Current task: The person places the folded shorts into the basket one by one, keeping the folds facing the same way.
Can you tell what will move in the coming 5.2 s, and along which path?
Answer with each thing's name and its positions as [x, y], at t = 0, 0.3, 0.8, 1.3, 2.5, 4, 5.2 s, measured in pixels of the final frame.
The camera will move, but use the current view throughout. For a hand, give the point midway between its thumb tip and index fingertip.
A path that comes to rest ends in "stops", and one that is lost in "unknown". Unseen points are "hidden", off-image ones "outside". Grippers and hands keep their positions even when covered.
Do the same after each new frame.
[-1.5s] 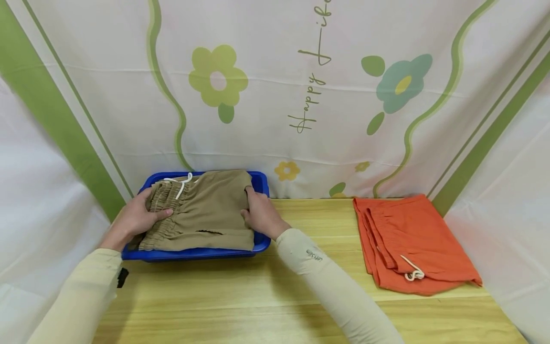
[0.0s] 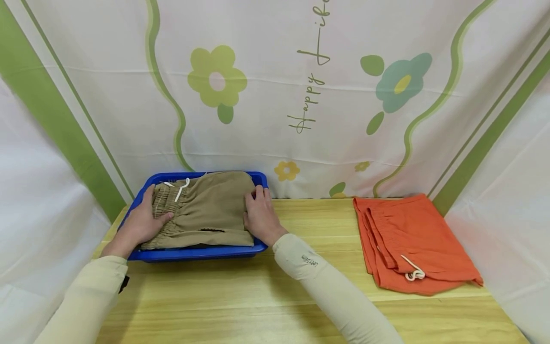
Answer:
folded orange shorts: [412, 242] [412, 242] [412, 242] [412, 242] [412, 242] [411, 242] [391, 250]
left hand: [160, 199] [164, 198] [162, 200] [169, 204] [223, 219] [271, 262] unknown
right hand: [244, 207] [247, 214] [246, 217] [252, 206] [288, 224] [387, 222] [375, 236]

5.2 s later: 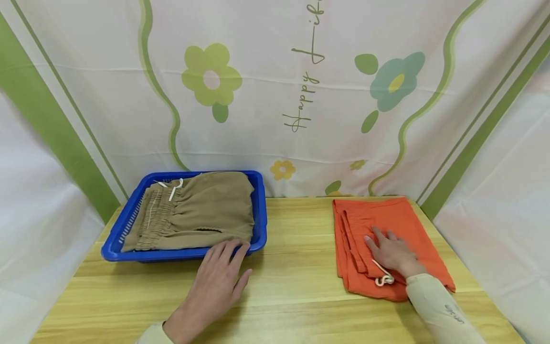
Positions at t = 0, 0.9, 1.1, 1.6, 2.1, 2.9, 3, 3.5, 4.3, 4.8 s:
folded orange shorts: [387, 247] [341, 254] [330, 254] [311, 256] stops
right hand: [370, 234] [324, 240] [314, 240] [294, 242] [299, 244] [306, 253] [308, 253] [318, 251] [338, 238] [350, 234]

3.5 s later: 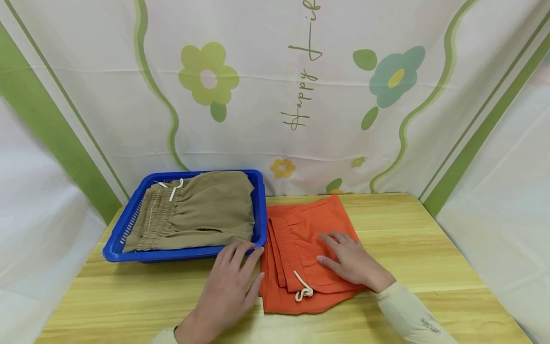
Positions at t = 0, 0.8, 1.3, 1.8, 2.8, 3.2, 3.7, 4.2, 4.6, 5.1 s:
folded orange shorts: [311, 255] [311, 255] [311, 255] [312, 255] [317, 265] [315, 270] [318, 273] [321, 273] [323, 272] [325, 263]
left hand: [264, 264] [281, 272] [267, 261] [267, 256] [282, 264] [284, 262] [285, 258] [287, 253] [294, 249] [288, 240]
right hand: [318, 249] [338, 236] [351, 232] [352, 237] [344, 248] [344, 261] [342, 253] [345, 253] [347, 253] [351, 243]

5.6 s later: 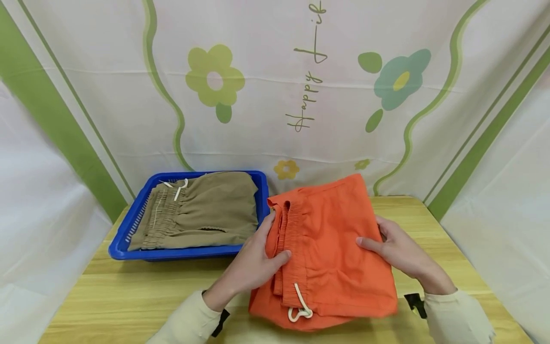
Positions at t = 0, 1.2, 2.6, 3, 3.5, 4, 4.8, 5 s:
folded orange shorts: [325, 251] [287, 216] [244, 197] [226, 198] [211, 198] [200, 198] [197, 205] [197, 206]
left hand: [283, 230] [242, 198] [195, 181] [181, 178] [166, 174] [154, 172] [157, 180] [157, 183]
right hand: [356, 235] [327, 205] [282, 186] [264, 184] [249, 186] [244, 186] [243, 192] [245, 194]

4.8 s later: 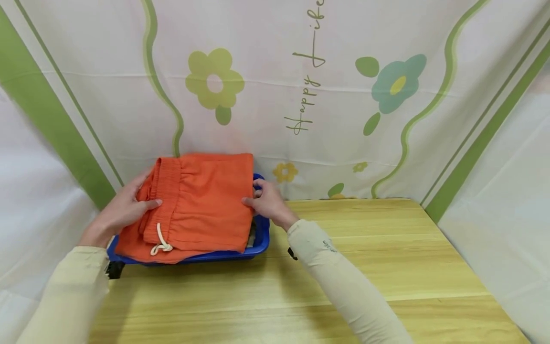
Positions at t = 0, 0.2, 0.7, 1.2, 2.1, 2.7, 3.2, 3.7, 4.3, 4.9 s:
left hand: [156, 181] [157, 184] [159, 190] [157, 193] [163, 193] [165, 203] [164, 197] [203, 199] [203, 197] [186, 208]
right hand: [242, 193] [244, 196] [245, 200] [245, 199] [241, 208] [240, 207] [258, 203] [288, 204] [307, 205] [252, 208]

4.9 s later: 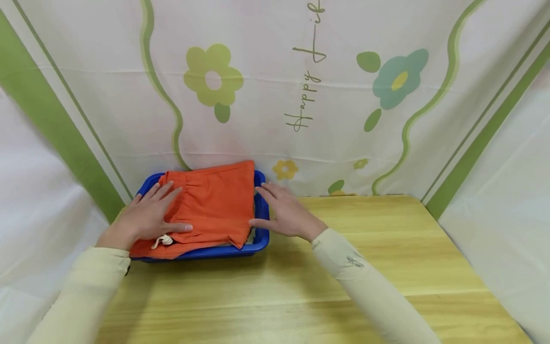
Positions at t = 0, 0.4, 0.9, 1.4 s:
left hand: [185, 207] [182, 213] [182, 217] [183, 219]
right hand: [253, 206] [239, 213] [239, 216] unknown

